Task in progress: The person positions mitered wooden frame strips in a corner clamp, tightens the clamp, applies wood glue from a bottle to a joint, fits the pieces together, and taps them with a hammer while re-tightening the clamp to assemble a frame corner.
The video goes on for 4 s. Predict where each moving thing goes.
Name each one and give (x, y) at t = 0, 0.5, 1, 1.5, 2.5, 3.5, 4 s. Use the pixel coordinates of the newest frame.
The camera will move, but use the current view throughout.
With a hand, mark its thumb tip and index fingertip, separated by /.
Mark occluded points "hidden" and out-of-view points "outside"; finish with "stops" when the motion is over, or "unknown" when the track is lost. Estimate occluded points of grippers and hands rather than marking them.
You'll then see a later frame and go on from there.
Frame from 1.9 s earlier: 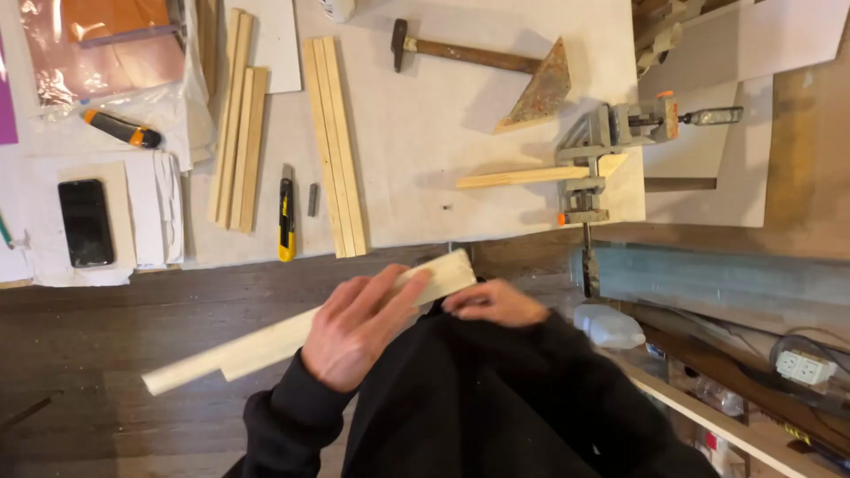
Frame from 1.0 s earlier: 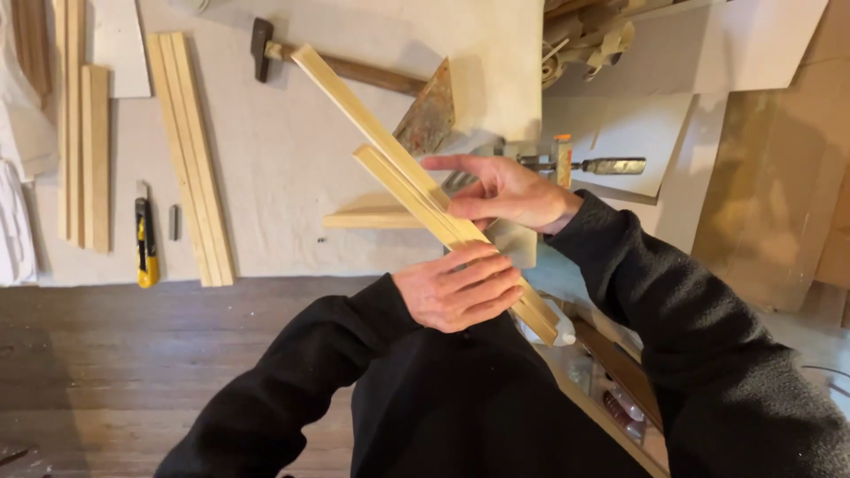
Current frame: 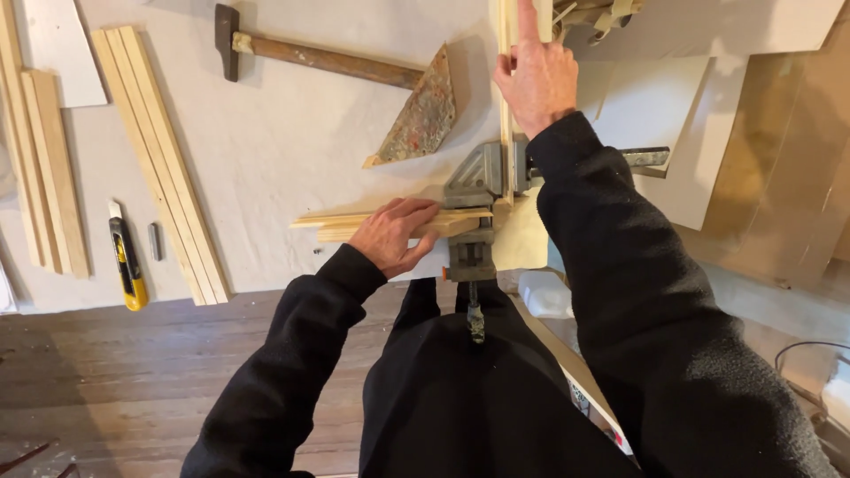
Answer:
long thin wooden strip: (506, 60) (499, 53) (511, 53) (511, 54) (501, 84) stops
short thin wooden strip: (372, 218) (406, 202) (406, 202) (406, 202) (382, 208) (387, 212) (382, 216)
rusty triangular plate: (420, 117) (432, 105) (488, 163) (483, 159) (469, 163) stops
left hand: (432, 234)/(433, 208) (402, 130)/(405, 99) (452, 177)/(466, 140) (450, 179)/(457, 146) (435, 230)/(459, 212) (455, 236)/(461, 219) (456, 237)/(459, 220)
right hand: (509, 50)/outside (505, 86)/(539, 27) (510, 80)/(541, 26) (509, 76)/(540, 25) (458, 331)/(482, 307) (461, 331)/(471, 316) (467, 328)/(472, 316)

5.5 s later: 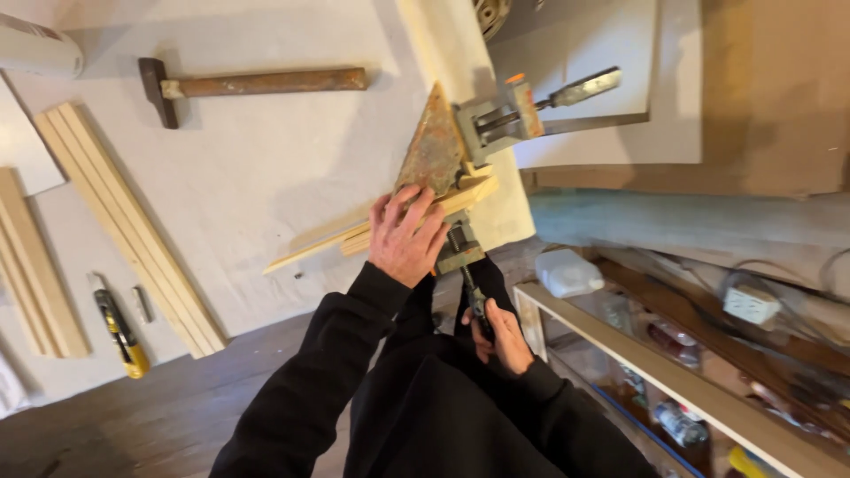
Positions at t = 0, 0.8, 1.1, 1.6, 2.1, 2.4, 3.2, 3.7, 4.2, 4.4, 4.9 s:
long thin wooden strip: (422, 46) (457, 47) (453, 48) (453, 46) stops
rusty triangular plate: (433, 149) (457, 135) (453, 134) (453, 131) (451, 131) (455, 131) (454, 137) stops
black clamp screw handle: (586, 88) hidden hidden hidden (610, 71) (608, 84) (605, 84) (597, 88) (595, 84) (594, 92) (589, 104)
left hand: (445, 224)/(439, 207) (482, 209)/(488, 161) (480, 205)/(485, 170) (481, 203)/(486, 170) (479, 203)/(484, 168) (482, 202)/(491, 168) (483, 208)/(489, 173) (484, 208)/(487, 174) stops
right hand: (492, 300)/(463, 320) (445, 22)/(444, 24) (444, 31)/(442, 31) (452, 26)/(450, 33) (595, 106)/(588, 86) (600, 95)/(592, 70) (611, 109)/(599, 82) (604, 107)/(600, 83) (597, 105)/(588, 86) (567, 115)/(577, 94) (574, 120)/(592, 118)

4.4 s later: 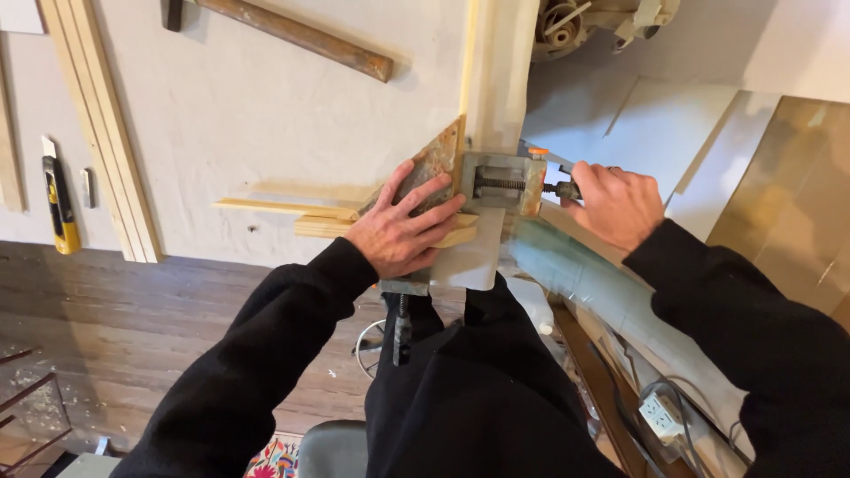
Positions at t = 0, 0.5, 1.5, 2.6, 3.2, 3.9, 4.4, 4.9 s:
short thin wooden strip: (332, 211) (332, 211) hidden (364, 223) (368, 228) (365, 228) (351, 201) (358, 196)
rusty triangular plate: (433, 170) (428, 172) (427, 156) (447, 206) stops
black clamp screw handle: (401, 341) (401, 341) (412, 323) hidden hidden hidden (422, 362) (422, 362)
left hand: (435, 252)/(451, 221) (431, 253)/(444, 223) (424, 245)/(445, 216) (338, 224)/(355, 214) (351, 228)/(364, 220) (352, 227)/(367, 219) (332, 208)/(347, 197) (331, 200)/(345, 190)
right hand: (563, 194)/(583, 179) (570, 202)/(590, 207) (409, 314)/(414, 313) (406, 265)/(465, 253) (403, 268)/(460, 252) (405, 272)/(462, 257) (416, 285)/(472, 280) (414, 295)/(471, 286)

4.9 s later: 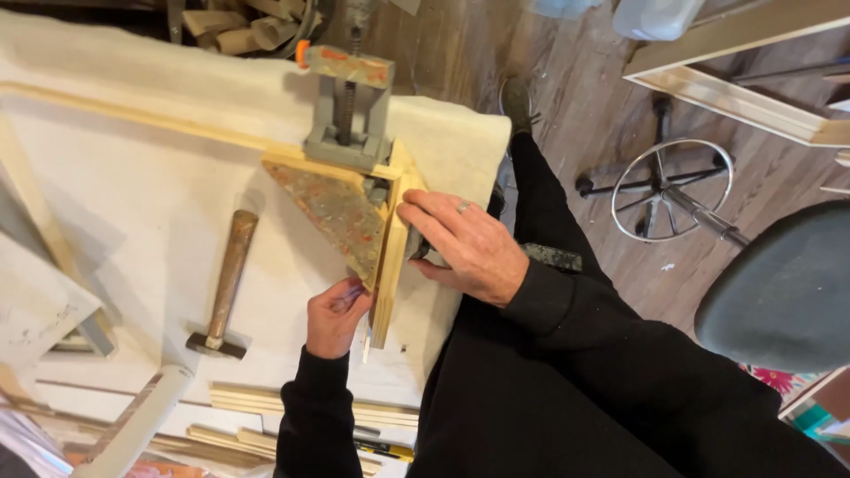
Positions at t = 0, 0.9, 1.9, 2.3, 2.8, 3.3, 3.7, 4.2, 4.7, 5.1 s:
short thin wooden strip: (380, 266) (401, 275) (404, 279) (402, 274) (396, 272) (393, 269) (385, 272) (380, 269) (370, 271) (370, 271)
black clamp screw handle: (551, 258) hidden hidden hidden hidden (542, 258) (540, 257) (529, 257) (529, 255) (528, 250)
left hand: (368, 295)/(367, 278) (388, 292)/(391, 271) (388, 293)/(392, 275) (387, 294)/(390, 276) (384, 292)/(385, 276) (378, 292)/(378, 275) (372, 291)/(372, 273) (364, 289)/(359, 268) (391, 196)/(374, 170) (359, 167)/(342, 144)
right hand: (423, 265)/(401, 210) (416, 263)/(399, 204) (424, 181)/(421, 155) (406, 176)/(421, 146) (435, 137)/(451, 123) (539, 270)/(538, 240) (542, 238)/(527, 257) (518, 268)/(521, 243) (516, 270)/(520, 247) (515, 261)/(519, 240)

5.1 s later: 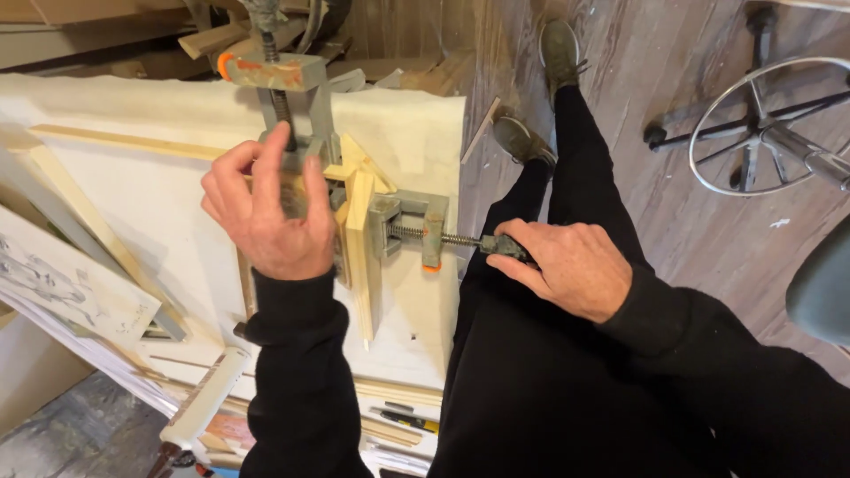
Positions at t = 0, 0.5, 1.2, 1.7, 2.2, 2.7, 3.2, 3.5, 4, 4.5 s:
black clamp screw handle: (511, 247) (518, 235) (553, 219) (489, 239) (511, 268) (534, 220) (509, 256) stops
black clamp screw handle: (263, 11) (263, 11) (263, 11) (263, 11) (311, 15) outside (267, 82) stops
small metal fastener: (413, 336) (413, 336) (413, 336) (413, 336) (413, 336) (413, 336) (413, 336) (400, 338) (403, 433) (404, 447)
left hand: (318, 157)/(292, 135) (331, 193)/(325, 200) (379, 220)/(340, 194) (349, 255)/(306, 236) (504, 238)/(519, 247) (521, 199)/(546, 206) (413, 350)/(394, 356) (406, 343)/(397, 342) (408, 442)/(406, 423) (407, 463)/(407, 446)
right hand: (495, 260)/(507, 233) (500, 252)/(510, 220) (534, 236)/(561, 241) (486, 255)/(499, 220) (345, 23)/outside outside (334, 30)/(283, 25) (373, 335)/(354, 335) (398, 452)/(379, 464) (406, 462)/(384, 474)

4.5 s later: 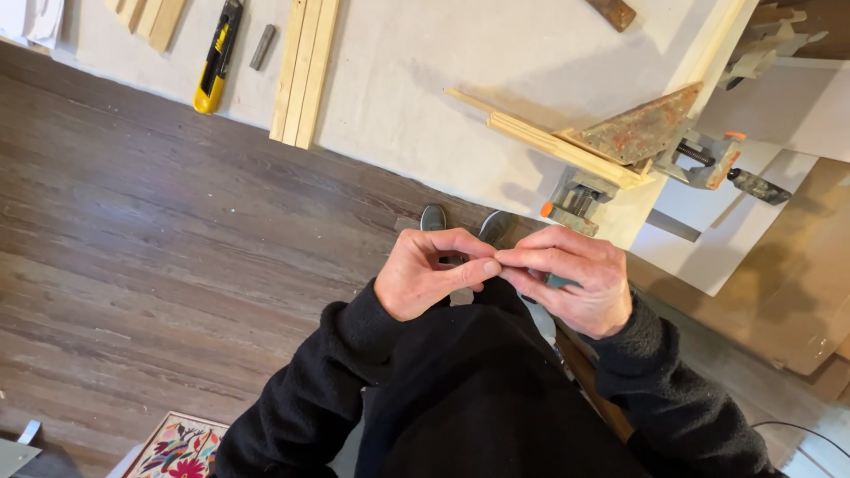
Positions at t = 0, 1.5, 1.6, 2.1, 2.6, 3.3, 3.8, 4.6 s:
small metal fastener: (497, 258) (512, 238) (512, 235) (532, 211) (571, 221) (652, 276) (681, 274) (637, 184)
left hand: (490, 266)/(496, 260) (499, 237)/(508, 237) (502, 228)/(509, 231) (486, 199)/(480, 192) (484, 180)/(488, 160) (689, 284)/(702, 276) (606, 289)/(598, 296) (642, 198)/(645, 189)
right hand: (506, 274)/(504, 253) (522, 244)/(524, 232) (517, 242)/(523, 229) (542, 213)/(535, 207) (587, 216)/(577, 219) (676, 281)/(671, 293) (710, 283)/(694, 280) (660, 194)/(657, 184)

